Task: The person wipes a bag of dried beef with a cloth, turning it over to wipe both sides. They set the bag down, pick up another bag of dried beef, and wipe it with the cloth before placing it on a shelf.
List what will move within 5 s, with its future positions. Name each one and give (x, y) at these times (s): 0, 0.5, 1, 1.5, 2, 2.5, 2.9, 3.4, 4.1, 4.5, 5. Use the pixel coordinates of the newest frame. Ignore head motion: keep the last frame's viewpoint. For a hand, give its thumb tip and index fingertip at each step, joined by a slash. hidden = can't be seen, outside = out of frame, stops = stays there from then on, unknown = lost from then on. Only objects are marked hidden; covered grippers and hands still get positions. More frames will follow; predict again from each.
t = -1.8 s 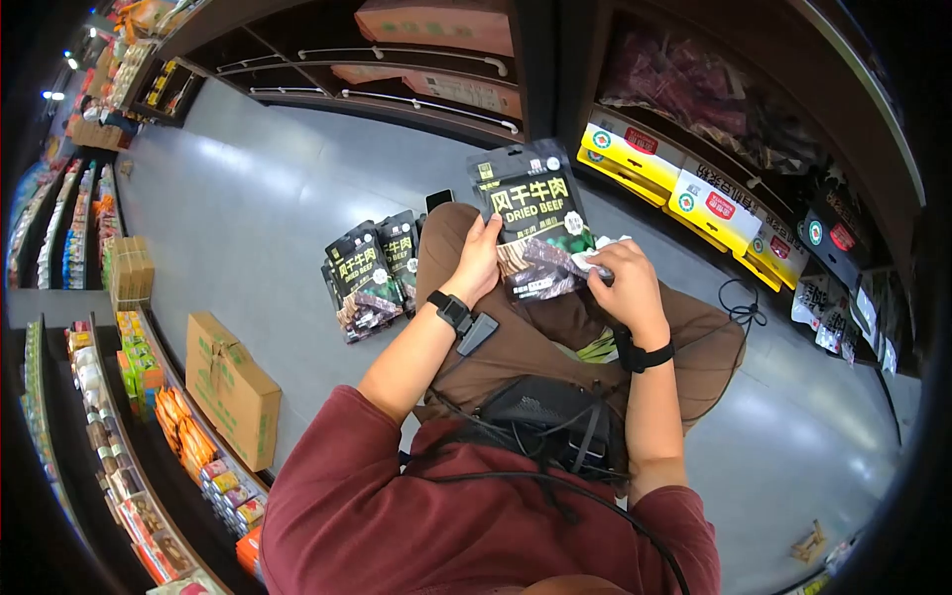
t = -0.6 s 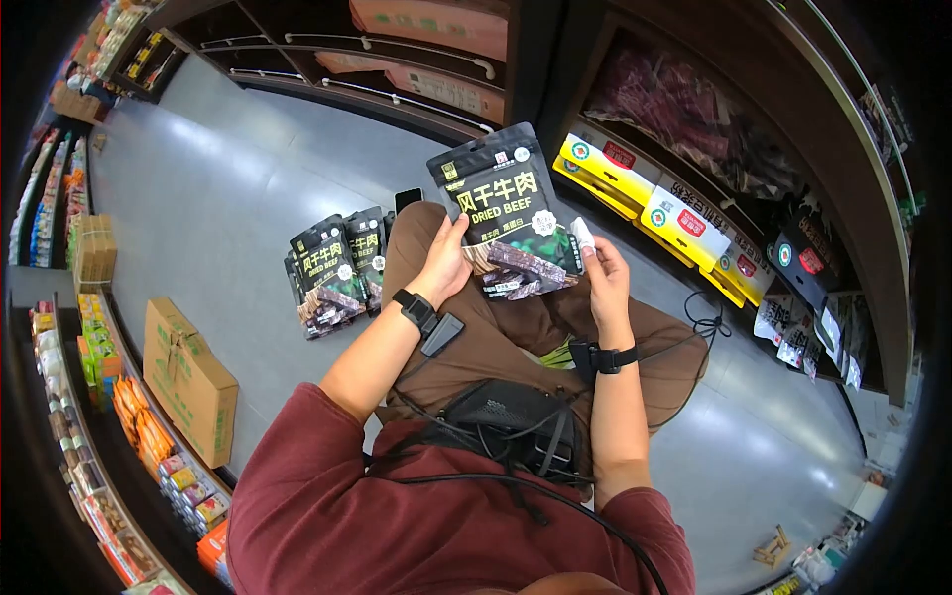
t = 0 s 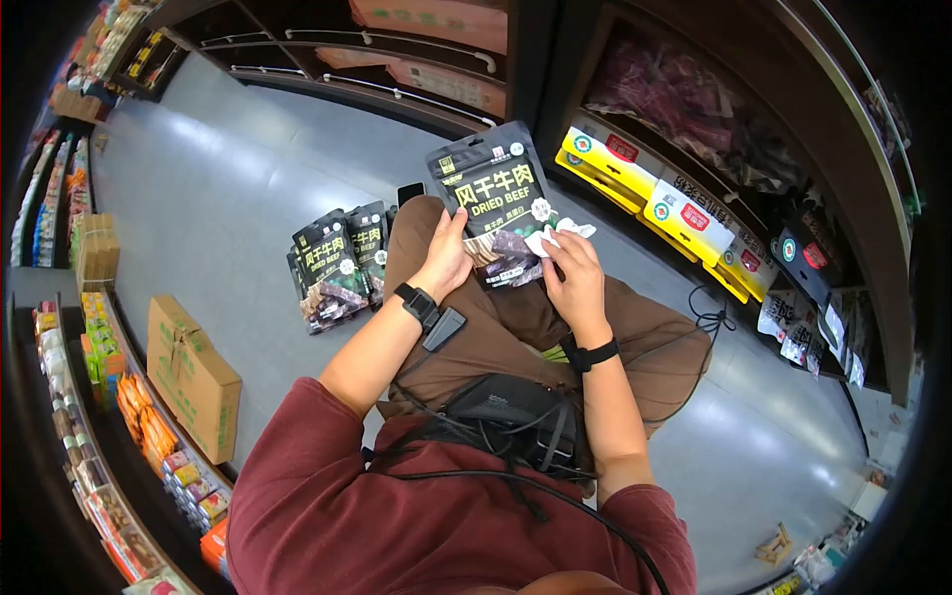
black bag of dried beef: (495, 204) (495, 187) (533, 213) (520, 209) (528, 240) (538, 245) (535, 240) (530, 235) (531, 228) (531, 236) (528, 220)
white wiping cloth: (555, 238) (504, 263) (553, 245) (596, 229) (517, 232) (512, 230) (519, 233) (519, 235) (509, 248) (565, 224) (531, 234)
left hand: (461, 206)/(471, 193) (459, 206)/(469, 192) (484, 219)/(494, 204) (483, 216)/(496, 206) (506, 246)/(512, 219) (513, 252)/(522, 222) (511, 248)/(520, 220) (501, 242)/(505, 215) (485, 233)/(499, 220) (492, 219)/(513, 219) (494, 223)/(503, 214)
right hand: (547, 261)/(547, 243) (511, 288)/(502, 268) (543, 257)/(555, 228) (588, 239)/(589, 223) (505, 279)/(514, 228) (494, 283)/(513, 225) (501, 281)/(522, 225) (503, 288)/(523, 232) (488, 308)/(498, 251) (523, 265)/(556, 215) (508, 283)/(525, 229)

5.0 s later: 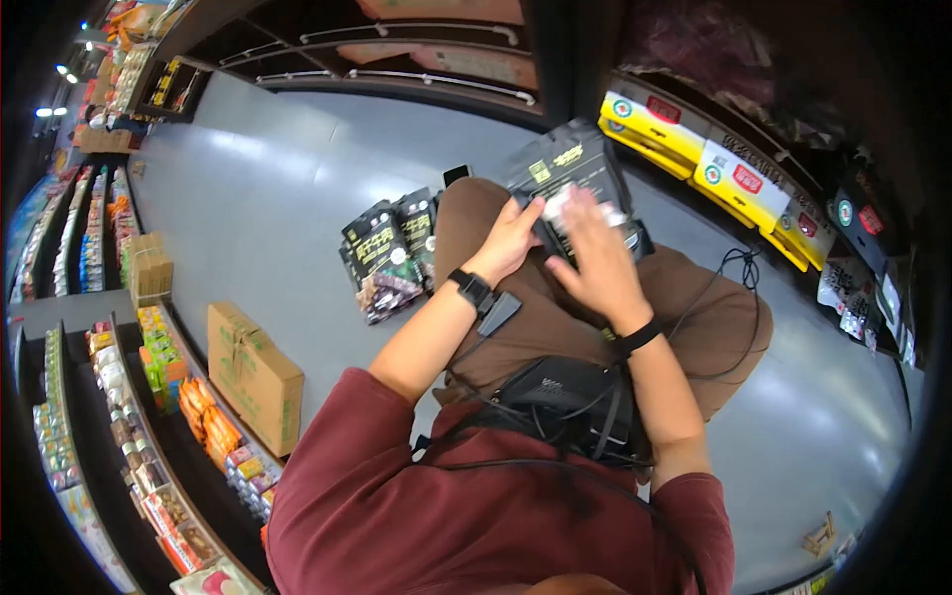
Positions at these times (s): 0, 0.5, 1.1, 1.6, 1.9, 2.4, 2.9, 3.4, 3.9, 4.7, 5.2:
black bag of dried beef: (574, 193) (561, 215) (551, 203) (552, 194) (544, 191) (550, 189) (550, 165) (553, 181) (549, 168) (541, 170) (535, 163)
white wiping cloth: (577, 208) (618, 203) (605, 202) (620, 202) (596, 203) (599, 205) (572, 216) (600, 216) (573, 215) (612, 206) (602, 205)
left hand: (538, 199)/(548, 189) (554, 213)/(563, 202) (542, 204)/(550, 193) (539, 200)/(544, 187) (536, 199)/(543, 187) (547, 216)/(556, 194) (532, 196)/(541, 182) (541, 199)/(547, 185) (539, 201)/(544, 182) (532, 197)/(538, 178) (525, 193)/(530, 177)
right hand: (558, 261)/(571, 204) (583, 238)/(615, 189) (570, 249)/(591, 195) (582, 240)/(610, 187) (568, 252)/(584, 195) (566, 251)/(589, 191) (554, 262)/(564, 207) (569, 248)/(597, 194) (554, 258)/(566, 205) (571, 239)/(602, 186) (564, 247)/(588, 192)

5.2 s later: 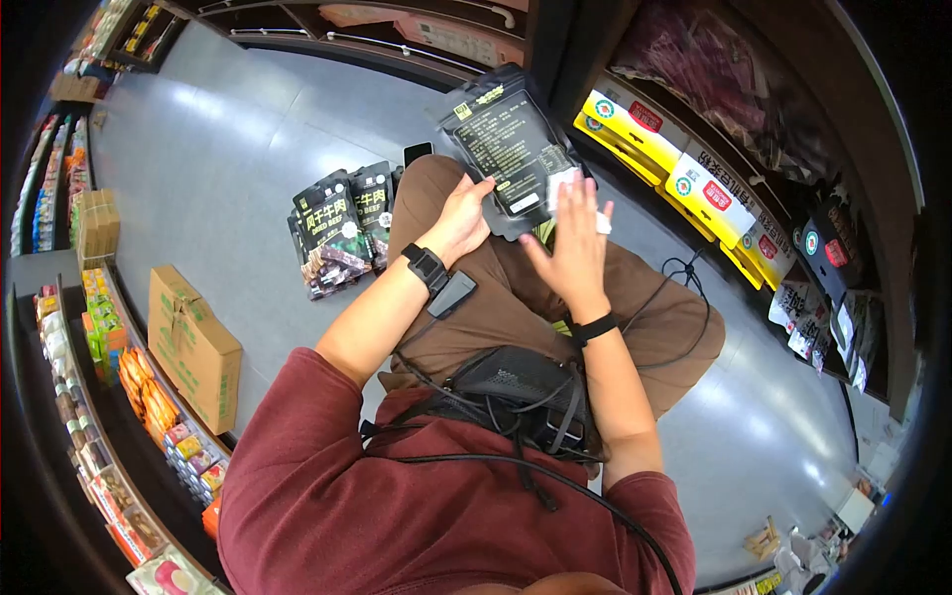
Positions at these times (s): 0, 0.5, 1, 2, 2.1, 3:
black bag of dried beef: (509, 149) (518, 156) (511, 161) (519, 149) (532, 164) (532, 160)
white wiping cloth: (573, 199) (599, 198) (593, 200) (605, 213) (601, 224) (572, 203)
right hand: (528, 238)/(561, 185) (563, 218)/(597, 179) (563, 219)/(588, 182) (591, 213)/(598, 213) (590, 216)/(594, 214) (538, 235)/(568, 188)

